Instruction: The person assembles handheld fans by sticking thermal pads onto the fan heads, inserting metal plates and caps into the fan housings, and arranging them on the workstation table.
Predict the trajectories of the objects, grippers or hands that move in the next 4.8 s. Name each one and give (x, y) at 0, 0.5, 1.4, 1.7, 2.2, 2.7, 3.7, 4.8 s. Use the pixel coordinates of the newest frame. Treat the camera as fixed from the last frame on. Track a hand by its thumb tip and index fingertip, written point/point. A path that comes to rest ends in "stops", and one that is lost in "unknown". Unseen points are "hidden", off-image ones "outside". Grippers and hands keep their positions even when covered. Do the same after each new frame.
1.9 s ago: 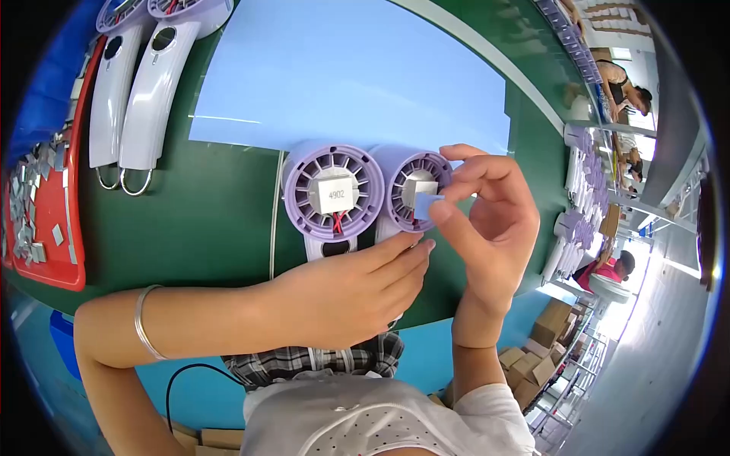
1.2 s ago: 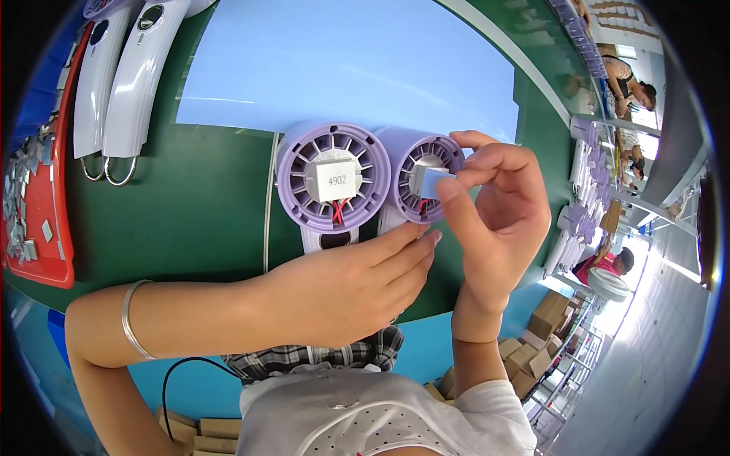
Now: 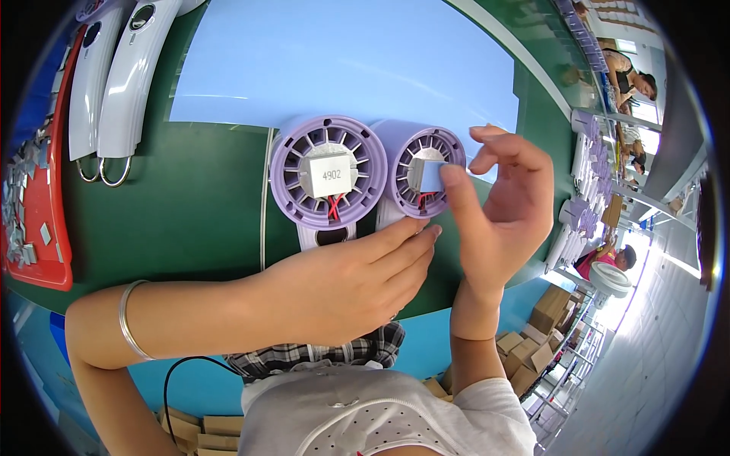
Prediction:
lilac handheld fan: (330, 225) (321, 224) (315, 224) (318, 223) (322, 225) (322, 223) (309, 235) (297, 214)
lilac handheld fan: (400, 212) (397, 210) (394, 213) (395, 212) (396, 212) (397, 213) (380, 217) (373, 207)
left hand: (387, 309)/(412, 259) (386, 302)/(411, 257) (379, 310)/(409, 261) (382, 309)/(410, 261) (383, 308)/(411, 260) (382, 310)/(410, 261) (377, 314)/(405, 262) (366, 305)/(397, 258)
right hand: (444, 168)/(483, 140) (417, 201)/(456, 120) (422, 209)/(428, 121) (422, 204)/(432, 123) (424, 200)/(434, 124) (429, 204)/(436, 121) (414, 201)/(425, 165) (521, 109)/(521, 100)

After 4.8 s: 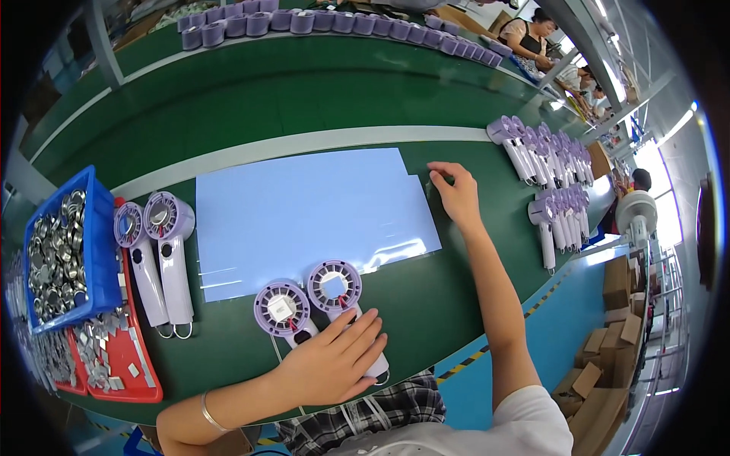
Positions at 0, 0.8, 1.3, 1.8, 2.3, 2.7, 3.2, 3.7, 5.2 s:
lilac handheld fan: (300, 335) (303, 336) (308, 335) (306, 336) (308, 336) (310, 337) (316, 332) (321, 329) (322, 330)
lilac handheld fan: (347, 313) (349, 312) (351, 313) (351, 314) (353, 315) (353, 313) (360, 309) (365, 299) (368, 289)
small blue thermal pad: hidden hidden hidden hidden hidden (418, 177) (355, 238) (273, 320) (266, 317)
left hand: (372, 379)/(378, 339) (378, 380)/(379, 337) (378, 379)/(383, 338) (379, 379)/(381, 336) (381, 380)/(382, 337) (384, 379)/(382, 337) (391, 373)/(390, 333) (382, 367)/(378, 340) (378, 369)/(380, 342)
right hand: (432, 173)/(430, 165) (422, 179)/(422, 174) (422, 176)/(424, 171) (422, 177)/(424, 174) (424, 173)/(424, 171) (425, 177)/(429, 170) (378, 227)/(382, 207) (313, 309)/(304, 294) (307, 304)/(300, 283)

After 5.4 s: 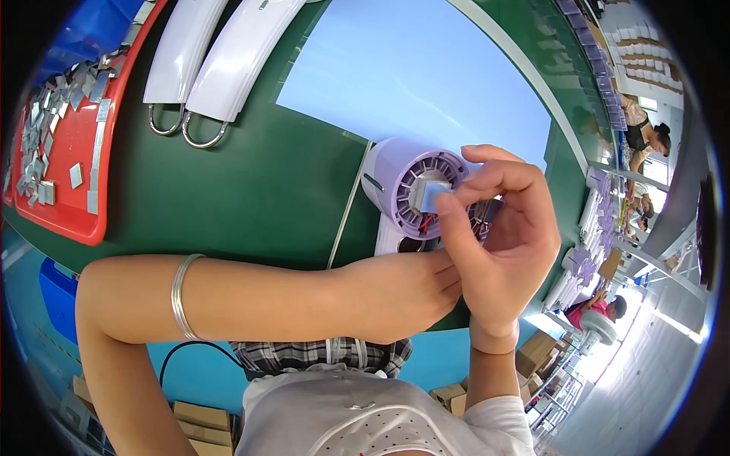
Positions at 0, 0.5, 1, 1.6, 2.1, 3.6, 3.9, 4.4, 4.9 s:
lilac handheld fan: (481, 226) (467, 229) (454, 254) stops
left hand: (415, 306)/(434, 278) (421, 309)/(440, 276) (444, 335)/(472, 315) unknown
right hand: (440, 204)/(467, 179) (444, 200)/(464, 174) (515, 220)/(525, 209) (495, 231)/(502, 230) (492, 236)/(505, 235) (464, 225)/(488, 196) (467, 223)/(488, 190) (468, 219)/(489, 189) (504, 285)/(540, 260)

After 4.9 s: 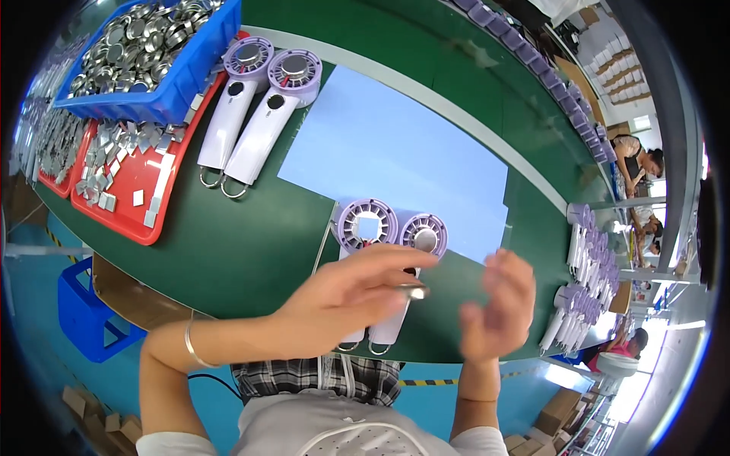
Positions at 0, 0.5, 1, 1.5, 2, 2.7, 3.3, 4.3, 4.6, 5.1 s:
lilac handheld fan: (356, 253) (356, 253) (356, 268) (365, 268) (354, 258) (335, 265) (340, 266) (301, 156) (308, 133) (320, 109)
lilac handheld fan: (406, 274) (406, 274) (406, 274) (406, 274) (406, 274) (406, 274) (405, 276) (348, 153) (355, 136) (370, 110)
blue thermal pad sheet: (399, 154) (399, 154) (399, 154) (399, 154) (399, 154) (399, 154) (395, 164) (448, 173) (474, 190) (457, 205)
round metal cap: (425, 239) (425, 239) (425, 239) (425, 239) (425, 239) (425, 239) (425, 239) (370, 118) (379, 103) (394, 76)
round metal cap: (413, 292) (391, 276) (384, 225) (385, 227) (367, 215) (345, 223) (347, 234) (313, 114) (324, 95) (338, 75)
left hand: (402, 304)/(429, 266) (359, 311)/(370, 258) (376, 312)/(369, 262) (371, 312)/(369, 271) (362, 300)/(357, 261) (344, 302)/(340, 264) (374, 326)/(353, 270) (327, 204)/(311, 162) (330, 180)/(319, 139) (345, 152)/(336, 113)
right hand: (443, 297)/(467, 270) (390, 287)/(395, 264) (380, 242)/(378, 213) (379, 244)/(384, 215) (371, 245)/(374, 205) (354, 240)/(359, 215) (461, 179)/(469, 150) (478, 204)/(491, 192) (503, 212)/(511, 206) (485, 225)/(497, 212)

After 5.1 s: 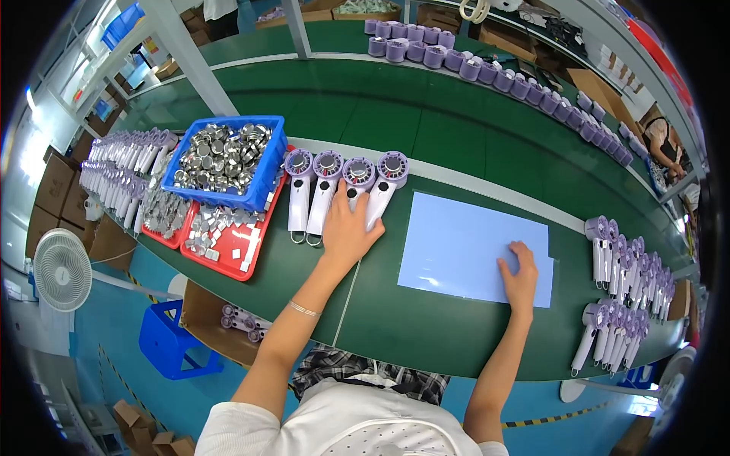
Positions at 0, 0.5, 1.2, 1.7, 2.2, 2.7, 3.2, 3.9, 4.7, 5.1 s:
blue thermal pad sheet: (476, 249) (454, 269) (454, 266) (471, 249) stops
lilac handheld fan: hidden hidden (592, 337) (585, 328) (586, 328) (458, 343) (412, 330) (412, 332) (412, 332) (407, 320)
lilac handheld fan: hidden hidden (609, 337) (604, 329) (600, 330) (485, 336) (447, 330) (443, 334) (443, 335) (446, 327)
left hand: (376, 221)/(364, 196) (374, 217)/(361, 189) (341, 217)/(340, 201) (386, 333)/(399, 321) (429, 324)/(440, 305) (430, 327)/(434, 293) (417, 331)/(420, 301) (410, 333)/(412, 329) (410, 338)/(412, 332) (367, 295)/(366, 285)
right hand: (502, 261)/(511, 247) (478, 281)/(487, 267) (492, 274)/(509, 262) (573, 332)/(588, 334) (570, 331)/(590, 326) (443, 359)/(472, 343) (439, 357)/(461, 341) (437, 323)/(470, 295) (448, 320)/(473, 295) (466, 321)/(487, 296)

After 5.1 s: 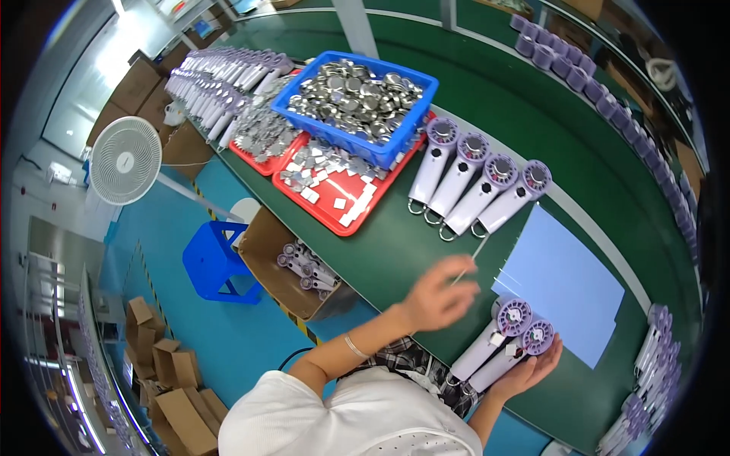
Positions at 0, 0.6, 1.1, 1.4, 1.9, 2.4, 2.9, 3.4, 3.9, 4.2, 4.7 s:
lilac handheld fan: (513, 353) (516, 351) (499, 352) (500, 348) (516, 352) (516, 352) (516, 352) (513, 351) (506, 349) stops
finned metal plate: hidden hidden hidden hidden (446, 313) (538, 368) (526, 369) (537, 336) (528, 335) stops
left hand: (467, 296)/(472, 287) (306, 134)/(291, 135) (274, 136)/(272, 131) (257, 128)/(254, 124) (445, 293)/(452, 282) (505, 343)/(508, 341) (510, 365)/(514, 358) (498, 369)/(517, 357) (498, 356)/(517, 343) stops
right hand: (535, 356)/(559, 339) (532, 350)/(554, 339) (511, 343)/(535, 338) (513, 339)/(536, 333) (498, 356)/(521, 345) (535, 370)/(550, 353) (525, 371)/(541, 359) (546, 340)/(552, 330) (536, 338)/(540, 327) (534, 338)/(541, 328) (529, 336)/(538, 324)

